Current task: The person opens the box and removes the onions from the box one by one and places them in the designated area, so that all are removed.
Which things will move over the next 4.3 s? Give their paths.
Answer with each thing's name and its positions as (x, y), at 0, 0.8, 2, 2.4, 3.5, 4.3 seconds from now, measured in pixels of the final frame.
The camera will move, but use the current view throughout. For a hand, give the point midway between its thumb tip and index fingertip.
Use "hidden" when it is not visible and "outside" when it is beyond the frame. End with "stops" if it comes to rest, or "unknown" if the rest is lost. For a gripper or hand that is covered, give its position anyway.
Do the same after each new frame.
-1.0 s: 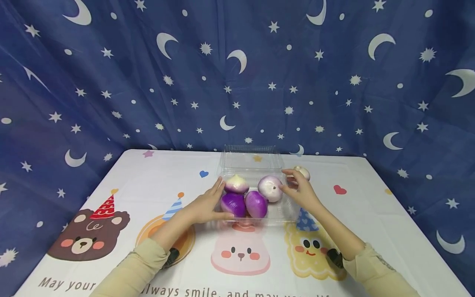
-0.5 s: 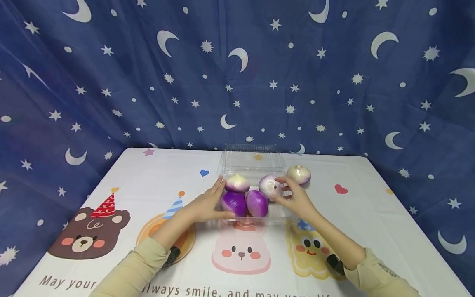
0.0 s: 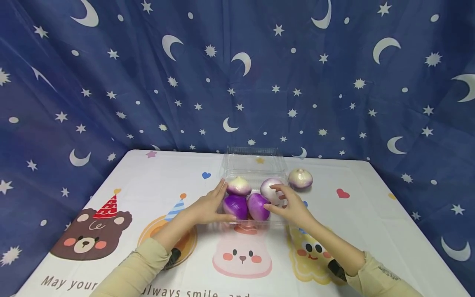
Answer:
dark purple onion: (258, 206) (258, 206) (263, 204) (264, 204) (270, 193) (284, 185)
right hand: (267, 197) (261, 204) (263, 203) (265, 204) (270, 190) (282, 183)

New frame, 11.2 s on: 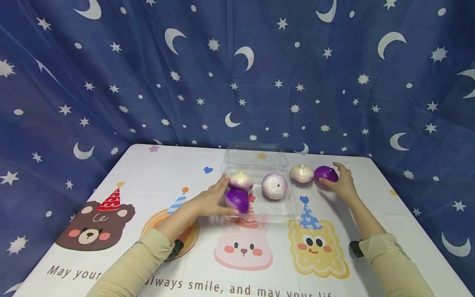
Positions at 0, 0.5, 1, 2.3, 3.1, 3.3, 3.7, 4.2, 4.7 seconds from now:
right hand: (328, 171) (325, 170) (314, 170) (275, 176) (270, 185) (270, 186) (270, 186) (270, 183) (272, 178)

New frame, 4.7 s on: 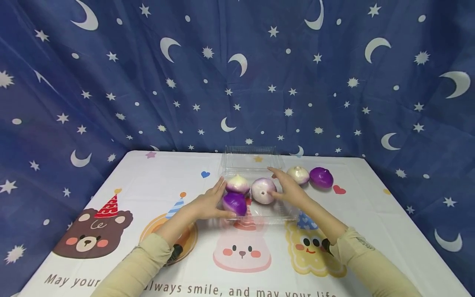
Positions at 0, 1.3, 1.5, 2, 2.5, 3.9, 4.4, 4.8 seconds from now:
pale lilac and white onion: (263, 191) (264, 187) (265, 185) (268, 184) (276, 183) (305, 183) (315, 181) (324, 179)
right hand: (268, 180) (257, 186) (259, 184) (264, 180) (275, 180) (306, 181) (314, 181) (324, 179)

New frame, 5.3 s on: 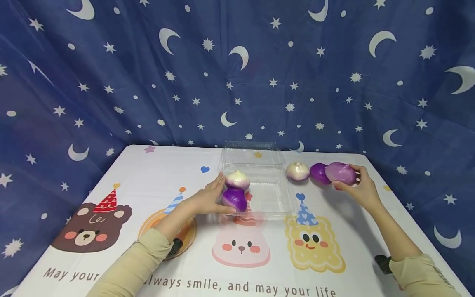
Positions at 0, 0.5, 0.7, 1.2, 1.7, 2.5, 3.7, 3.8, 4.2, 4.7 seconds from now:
right hand: (342, 174) (349, 171) (349, 171) (349, 172) (348, 173) (345, 175) (346, 176) (345, 175) (344, 170) (337, 166)

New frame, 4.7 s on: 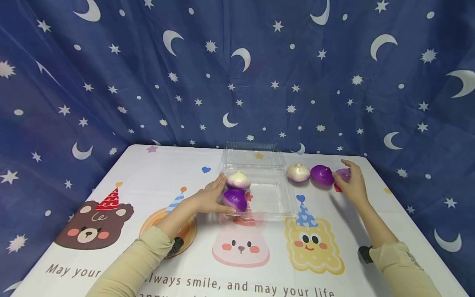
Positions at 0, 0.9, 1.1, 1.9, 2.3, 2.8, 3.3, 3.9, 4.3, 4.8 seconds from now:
right hand: (337, 167) (297, 172) (288, 174) (260, 187) (254, 191) (247, 193) (244, 196) (240, 198) stops

